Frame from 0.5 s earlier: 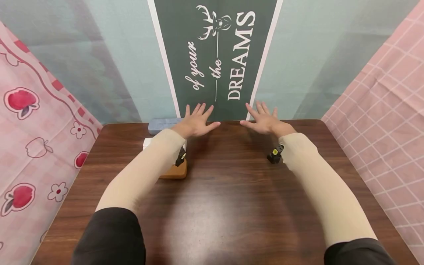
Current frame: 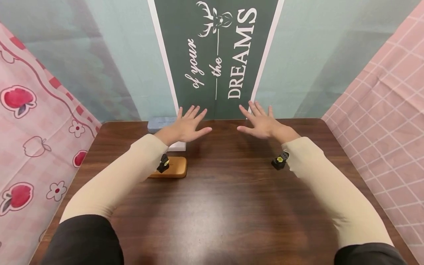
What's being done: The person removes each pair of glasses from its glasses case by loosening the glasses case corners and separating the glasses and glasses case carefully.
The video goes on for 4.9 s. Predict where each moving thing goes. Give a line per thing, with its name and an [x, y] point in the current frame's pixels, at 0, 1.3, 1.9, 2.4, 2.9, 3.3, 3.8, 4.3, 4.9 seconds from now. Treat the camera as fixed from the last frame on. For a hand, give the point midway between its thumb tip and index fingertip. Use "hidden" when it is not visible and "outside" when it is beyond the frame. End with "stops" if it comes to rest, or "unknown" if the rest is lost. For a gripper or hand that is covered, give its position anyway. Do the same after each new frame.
right hand: [243, 116] [217, 140] [199, 151] [189, 158] [181, 165] stops

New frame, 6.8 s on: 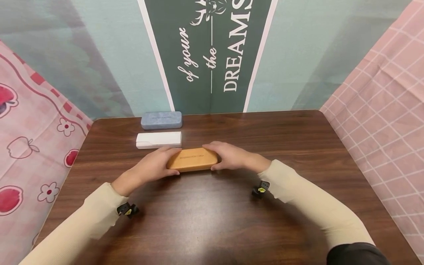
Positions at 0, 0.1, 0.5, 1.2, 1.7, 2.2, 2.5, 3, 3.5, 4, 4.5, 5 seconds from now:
orange glasses case: [192, 160] [195, 159] [204, 157] [216, 153] [222, 151] stops
left hand: [183, 161] [186, 161] [194, 159] [208, 154] [214, 152] stops
right hand: [210, 158] [212, 157] [221, 156] [233, 152] [238, 150] [239, 150] [239, 150] [239, 150] [239, 150] [240, 149] [240, 148] [240, 146]

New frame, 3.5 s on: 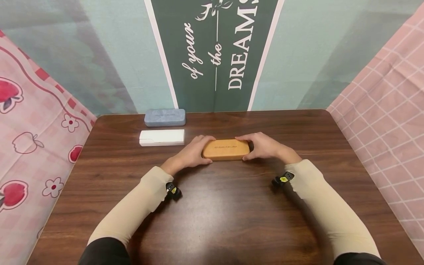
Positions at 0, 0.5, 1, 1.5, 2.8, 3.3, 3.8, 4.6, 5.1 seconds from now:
right hand: [243, 149] [244, 148] [244, 146] [245, 144] [245, 137] [246, 136] [246, 136] [248, 137] [249, 137]

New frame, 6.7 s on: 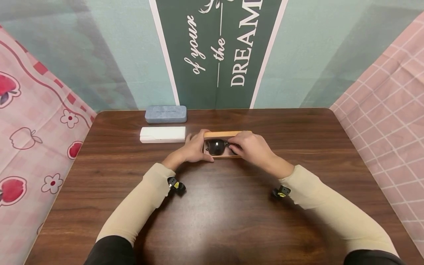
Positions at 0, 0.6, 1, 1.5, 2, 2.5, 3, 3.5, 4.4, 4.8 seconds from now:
black sunglasses: [225, 146] [225, 146] [223, 146] [223, 146] [222, 146] [222, 146] [222, 146] [224, 147] [227, 153] [226, 162]
right hand: [234, 145] [232, 146] [232, 147] [235, 144] [233, 145] [234, 145] [235, 144] [236, 144] [240, 154] [241, 165]

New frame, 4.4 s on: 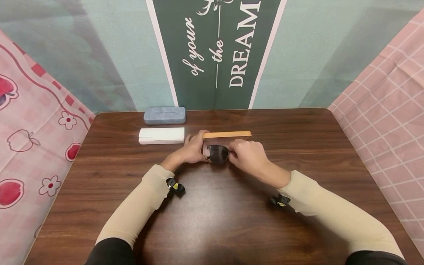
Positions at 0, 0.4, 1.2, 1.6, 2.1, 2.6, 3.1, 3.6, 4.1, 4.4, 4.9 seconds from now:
black sunglasses: [226, 154] [225, 164] [220, 184] [219, 188] [217, 190] [217, 191] [221, 191] stops
right hand: [238, 155] [239, 166] [230, 183] [229, 186] [227, 187] [227, 190] [224, 190] [224, 182] [220, 167] [221, 160] [223, 151]

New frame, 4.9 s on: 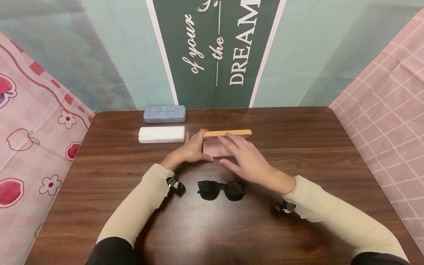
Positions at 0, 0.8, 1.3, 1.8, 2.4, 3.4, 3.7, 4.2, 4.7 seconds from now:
right hand: [224, 149] [236, 132] [242, 128] [245, 128] [247, 127] [245, 133] [244, 135] [245, 138] [245, 139]

